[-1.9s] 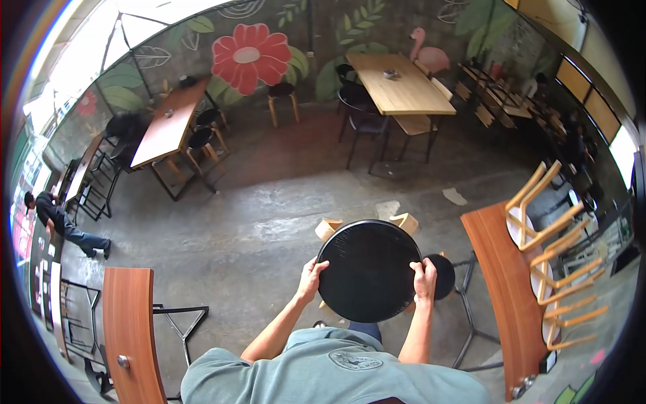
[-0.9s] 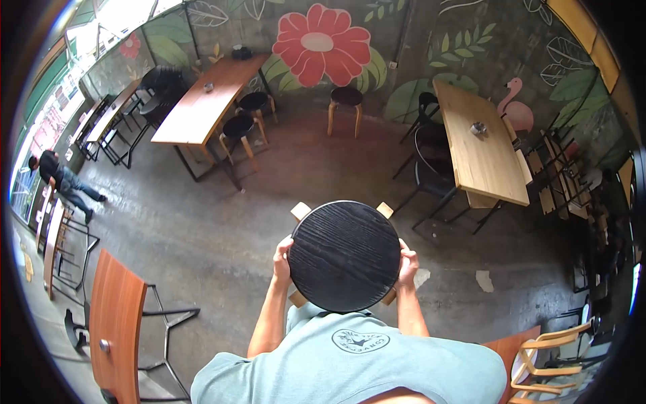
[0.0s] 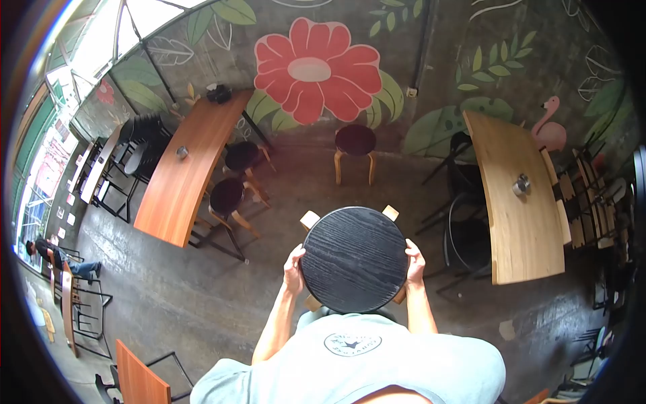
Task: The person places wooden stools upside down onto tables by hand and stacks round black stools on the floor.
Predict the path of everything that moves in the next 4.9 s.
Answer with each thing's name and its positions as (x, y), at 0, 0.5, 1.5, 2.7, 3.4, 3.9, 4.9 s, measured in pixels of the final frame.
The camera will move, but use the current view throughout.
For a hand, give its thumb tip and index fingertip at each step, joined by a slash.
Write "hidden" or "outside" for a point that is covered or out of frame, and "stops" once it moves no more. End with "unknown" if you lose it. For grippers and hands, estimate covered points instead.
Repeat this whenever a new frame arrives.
round black stool with wooden legs: (354, 260) (352, 168) (354, 102) (356, 140) stops
left hand: (300, 250)/(312, 243) (309, 149)/(319, 148) (332, 97)/(334, 102) (343, 131)/(338, 135) (325, 145)/(319, 147) (326, 152)/(324, 151) (385, 262)/(387, 260)
right hand: (410, 250)/(399, 240) (393, 160)/(391, 155) (370, 82)/(375, 83) (371, 128)/(376, 129) (389, 153)/(389, 156) (362, 205)/(358, 211) (313, 339)/(311, 336)

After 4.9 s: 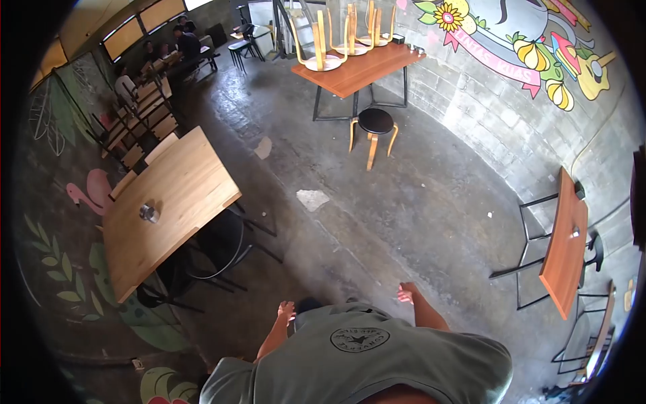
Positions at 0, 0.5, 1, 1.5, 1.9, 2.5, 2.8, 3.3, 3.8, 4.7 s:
round black stool with wooden legs: (321, 53) (321, 53) (321, 53) (321, 53) (321, 53) (322, 53) (322, 57) (331, 70) (341, 99) (379, 227)
left hand: (293, 302)/(290, 301) (312, 238)/(312, 241) (325, 151)/(323, 153) (314, 150)/(315, 154) (318, 72)/(317, 75) (320, 44)/(317, 46) (316, 48)/(313, 49) (319, 56)/(314, 58) (310, 72)/(313, 79) (419, 262)/(405, 247)
right hand: (398, 287)/(398, 290) (399, 243)/(398, 248) (397, 190)/(395, 195) (390, 119)/(391, 122) (358, 56)/(358, 59) (339, 42)/(345, 39) (342, 45)/(344, 44) (351, 62)/(355, 61) (348, 66)/(346, 65) (336, 220)/(342, 222)

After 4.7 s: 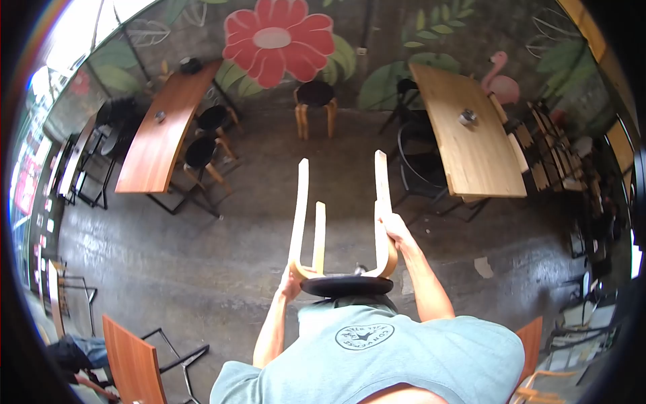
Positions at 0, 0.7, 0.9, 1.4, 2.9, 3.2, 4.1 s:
round black stool with wooden legs: (345, 271) (273, 177) (263, 138) (281, 96) (314, 74) stops
left hand: (288, 260)/(310, 265) (242, 168)/(244, 184) (230, 134)/(237, 143) (255, 88)/(260, 95) (302, 74)/(301, 83) (301, 77)/(299, 85) (280, 117)/(272, 122)
right hand: (380, 214)/(375, 220) (297, 155)/(295, 158) (288, 115)/(288, 117) (301, 82)/(307, 86) (323, 65)/(328, 67) (324, 74)/(329, 77) (339, 109)/(341, 113)

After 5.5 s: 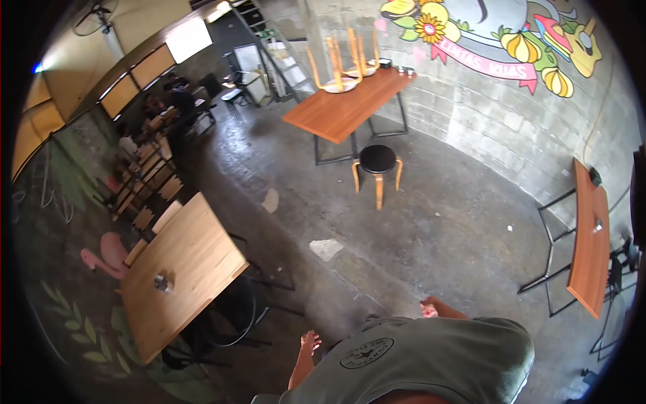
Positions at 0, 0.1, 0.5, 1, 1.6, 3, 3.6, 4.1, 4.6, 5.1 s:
round black stool with wooden legs: (363, 62) (363, 62) (363, 62) (363, 62) (363, 62) (367, 59) (367, 64) (393, 68) (425, 79) (452, 94)
left hand: (312, 331)/(315, 332) (321, 324)/(323, 326) (347, 275)/(347, 280) (391, 173)/(391, 176) (390, 164)/(390, 169) (372, 56)/(366, 57) (367, 50)/(362, 53) (401, 52)/(397, 54) (432, 61)/(430, 65) (482, 78)/(477, 83)
right hand: (417, 305)/(420, 308) (417, 295)/(420, 299) (432, 250)/(432, 253) (451, 234)/(450, 238) (463, 152)/(464, 155) (396, 58)/(395, 59) (378, 46)/(376, 46) (405, 55)/(405, 56) (424, 58)/(426, 58) (442, 69)/(440, 69)

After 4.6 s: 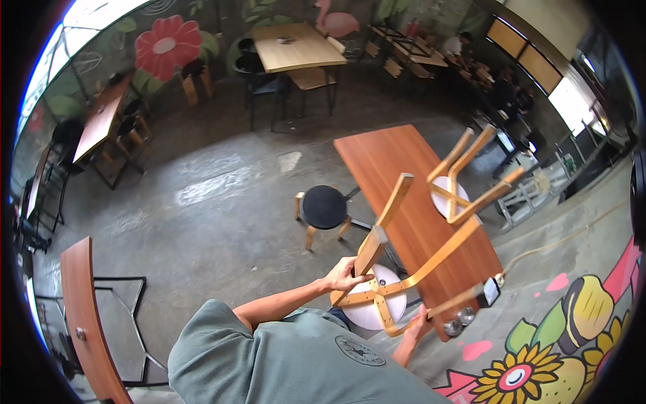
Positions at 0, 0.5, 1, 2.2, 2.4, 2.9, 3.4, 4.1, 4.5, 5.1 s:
round black stool with wooden legs: (378, 294) (248, 234) (177, 201) (160, 102) (168, 94) (171, 54) (175, 48) (182, 37) (186, 40) (190, 56)
left hand: (372, 278)/(364, 272) (179, 248)/(194, 244) (144, 205)/(161, 194) (140, 102)/(146, 101) (149, 92)/(155, 93) (156, 58)/(160, 58) (167, 49)/(168, 51) (175, 44)/(177, 48) (181, 45)/(183, 49) (183, 59)/(183, 65)
right hand: (422, 306)/(422, 316) (286, 221)/(298, 231) (215, 138)/(218, 152) (176, 79)/(184, 82) (185, 78)/(180, 84) (182, 44)/(185, 45) (184, 40)/(188, 40) (183, 29)/(185, 29) (185, 36)/(187, 37) (194, 53)/(197, 54)

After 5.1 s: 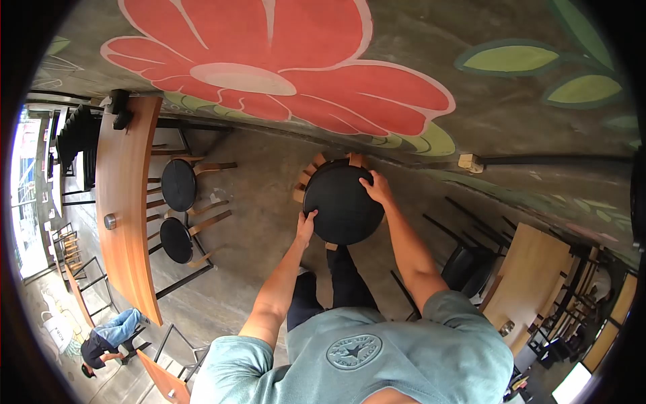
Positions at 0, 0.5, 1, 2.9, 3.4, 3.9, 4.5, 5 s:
left hand: (316, 210)/(310, 208) (315, 215)/(300, 206) (257, 296)/(247, 287) outside outside outside outside outside
right hand: (361, 179)/(370, 170) (366, 202)/(377, 181) (337, 267)/(341, 267) outside outside outside outside outside

